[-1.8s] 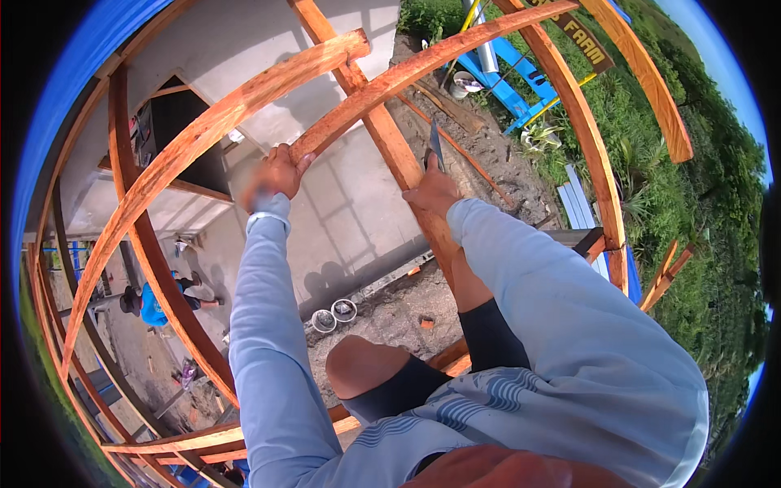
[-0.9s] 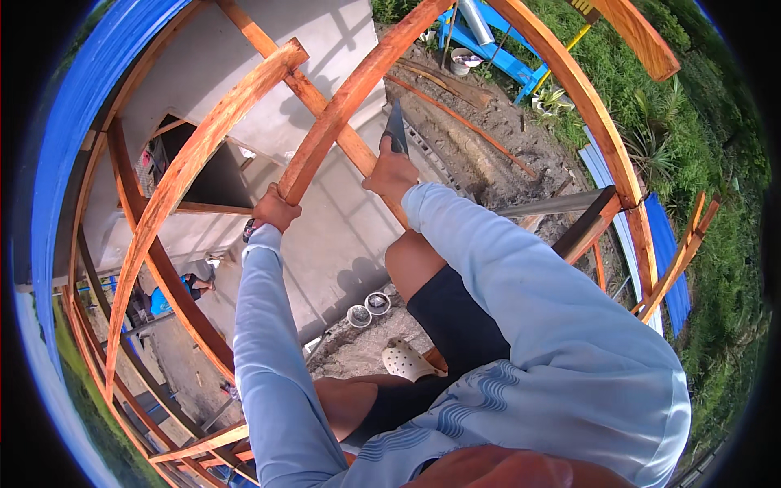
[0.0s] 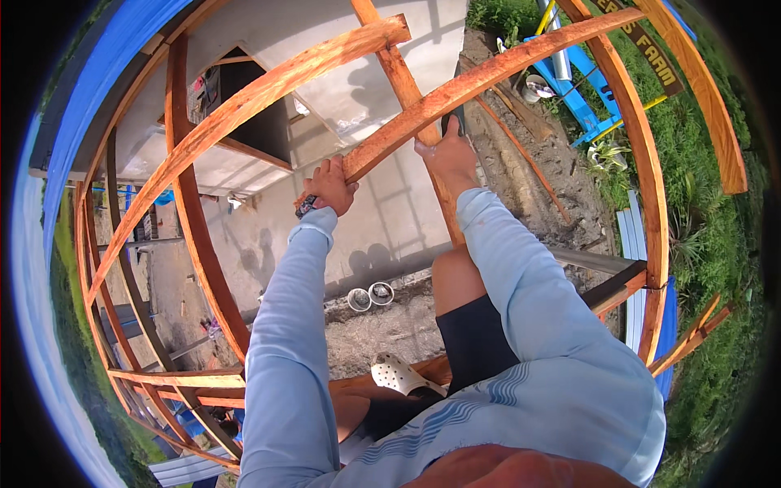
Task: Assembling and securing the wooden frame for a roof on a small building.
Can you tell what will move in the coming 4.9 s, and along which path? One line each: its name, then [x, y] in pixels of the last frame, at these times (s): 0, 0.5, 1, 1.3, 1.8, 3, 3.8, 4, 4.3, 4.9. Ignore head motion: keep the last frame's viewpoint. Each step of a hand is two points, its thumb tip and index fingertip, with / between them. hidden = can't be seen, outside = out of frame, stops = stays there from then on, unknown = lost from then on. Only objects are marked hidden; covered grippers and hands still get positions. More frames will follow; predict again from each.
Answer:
loose wooden plank: [451, 94] [440, 85] [433, 60] [408, 94] [402, 121] [312, 240] [281, 269] [260, 265] [264, 293] [244, 325]
hand saw with black handle: [453, 116] [440, 105] [448, 100] [438, 115] [465, 114] [598, 199] [608, 198] [623, 211] [604, 193] [584, 195]
left hand: [354, 187]/[339, 159] [333, 189]/[316, 164] [326, 146]/[295, 122] [309, 196]/[275, 173] [237, 299]/[203, 270] [313, 250]/[296, 231] [302, 248]/[303, 229] [240, 281]/[235, 269] [309, 283]/[289, 245] [275, 318]/[260, 301]
right hand: [416, 146]/[455, 120] [403, 154]/[441, 123] [413, 152]/[449, 125] [411, 148]/[447, 122] [451, 128]/[479, 120] [614, 233]/[625, 217] [617, 234]/[628, 218] [626, 240]/[636, 228] [607, 231]/[614, 221] [589, 233]/[601, 212]

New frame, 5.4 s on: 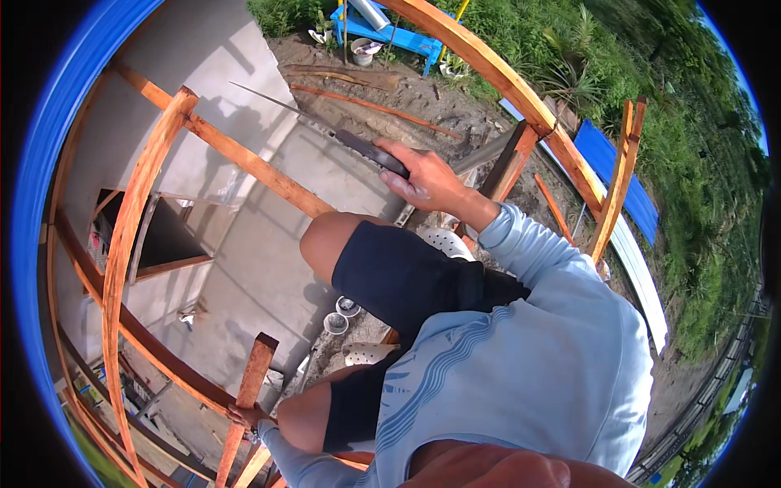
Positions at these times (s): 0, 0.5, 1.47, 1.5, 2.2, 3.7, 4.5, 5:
loose wooden plank: [243, 409] [240, 424] [237, 431] stops
hand saw with black handle: [327, 131] [256, 174] [183, 294] [181, 317] [201, 460] [237, 443] stops
claw hammer with wooden handle: hidden hidden hidden hidden hidden hidden [469, 196] [271, 92]
left hand: [253, 406]/[227, 403] [290, 347]/[257, 344] [286, 336]/[267, 304] [287, 342]/[274, 306] [211, 407]/[206, 387] [257, 441]/[254, 460] [238, 324]/[224, 315] [294, 175]/[279, 144]
right hand: [386, 178]/[380, 141] [326, 192]/[312, 160] [293, 286]/[245, 262] [287, 303]/[235, 286] [245, 367]/[203, 375] [492, 249]/[500, 237] [467, 216]/[479, 219] [333, 195]/[331, 183]

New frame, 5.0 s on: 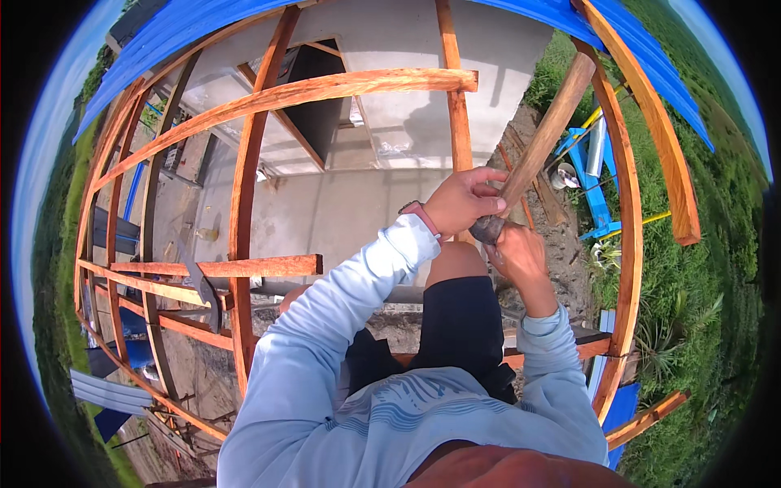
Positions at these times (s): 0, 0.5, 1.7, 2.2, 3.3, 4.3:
claw hammer with wooden handle: [535, 152] [603, 223] [479, 73] [479, 69] [496, 111] [593, 217]
left hand: [500, 209]/[507, 182] [517, 230]/[533, 210] [477, 214]/[455, 192] [482, 219]/[456, 195] [478, 210]/[454, 189] [448, 181]/[455, 181]
right hand: [492, 243]/[498, 236] [626, 212]/[608, 204] [473, 56]/[480, 53] [477, 57]/[483, 53] [512, 117]/[526, 109] [536, 272]/[546, 263]

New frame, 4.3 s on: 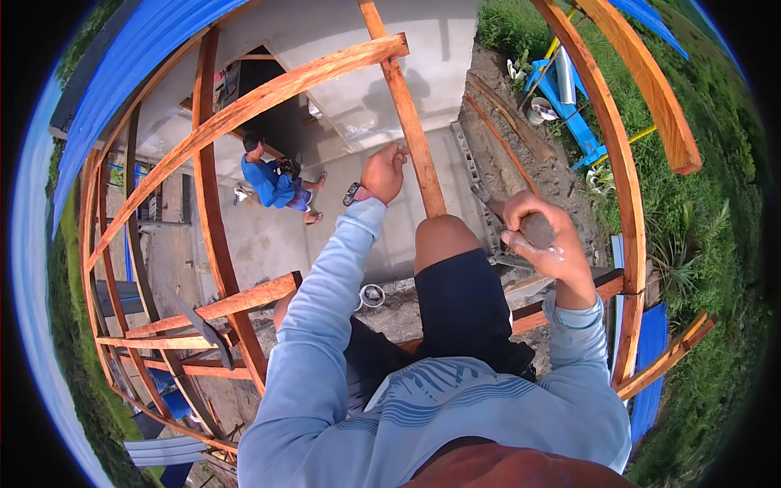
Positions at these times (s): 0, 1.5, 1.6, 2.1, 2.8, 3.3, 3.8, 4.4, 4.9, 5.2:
claw hammer with wooden handle: [512, 217] [575, 308] [572, 302] [584, 298] [584, 298] [584, 298] [584, 298] [594, 303] [631, 301] [664, 297]
left hand: [397, 156]/[405, 153] [432, 199]/[412, 193] [423, 195]/[401, 188] [429, 196]/[405, 191] [441, 193]/[419, 190] [431, 193]/[412, 192] [436, 195]/[415, 193] [416, 199]/[404, 198] [400, 195]/[388, 199] [399, 199]/[382, 198]
right hand: [508, 238]/[517, 226] [534, 321]/[536, 311] [535, 314]/[534, 304] [544, 295]/[569, 287] [557, 302]/[556, 308] [553, 293]/[551, 298] [554, 295]/[553, 301] [548, 305]/[558, 311] [549, 333]/[554, 336] [606, 336]/[612, 333]

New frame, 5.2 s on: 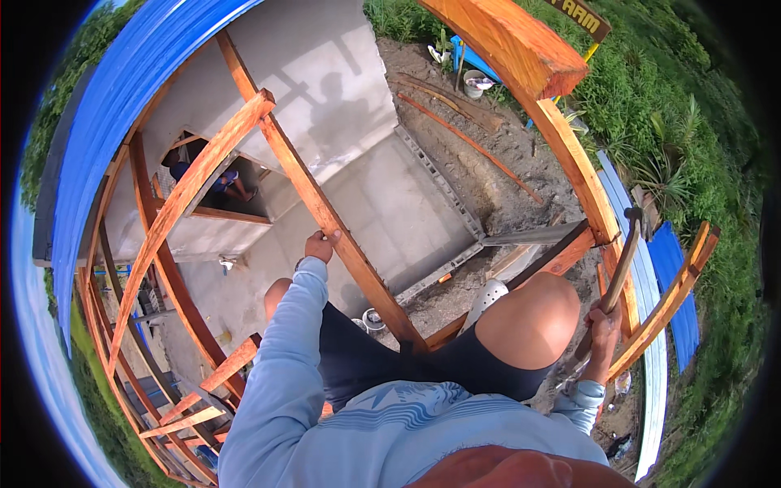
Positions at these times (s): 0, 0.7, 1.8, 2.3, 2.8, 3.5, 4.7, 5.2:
claw hammer with wooden handle: [620, 271] outside hidden hidden hidden [361, 5] hidden hidden
left hand: [340, 231]/[329, 233] [362, 212]/[350, 215] [346, 234]/[331, 238] [334, 251]/[318, 251] [336, 253]/[313, 256] [376, 163]/[381, 162] [319, 174]/[323, 170] [311, 203]/[313, 201]
right hand: [593, 306]/[601, 300] [572, 53]/[596, 51] unknown

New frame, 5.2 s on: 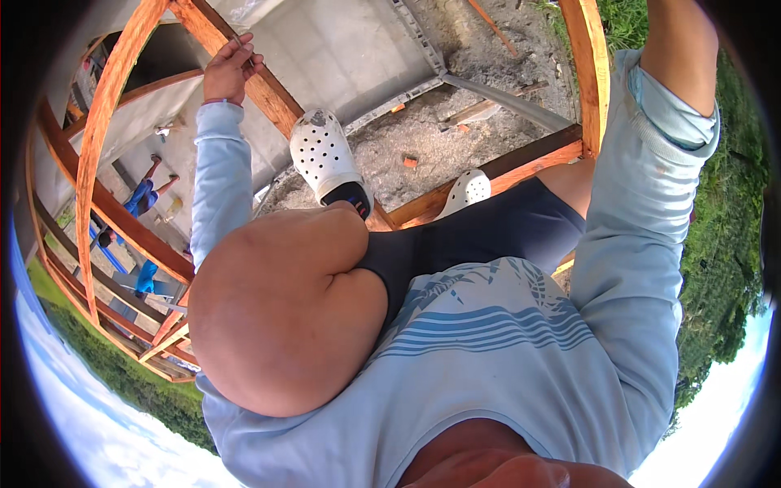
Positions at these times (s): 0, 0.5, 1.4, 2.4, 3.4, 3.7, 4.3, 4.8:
left hand: [241, 80]/[243, 74] [254, 42]/[257, 34] outside outside outside outside outside outside

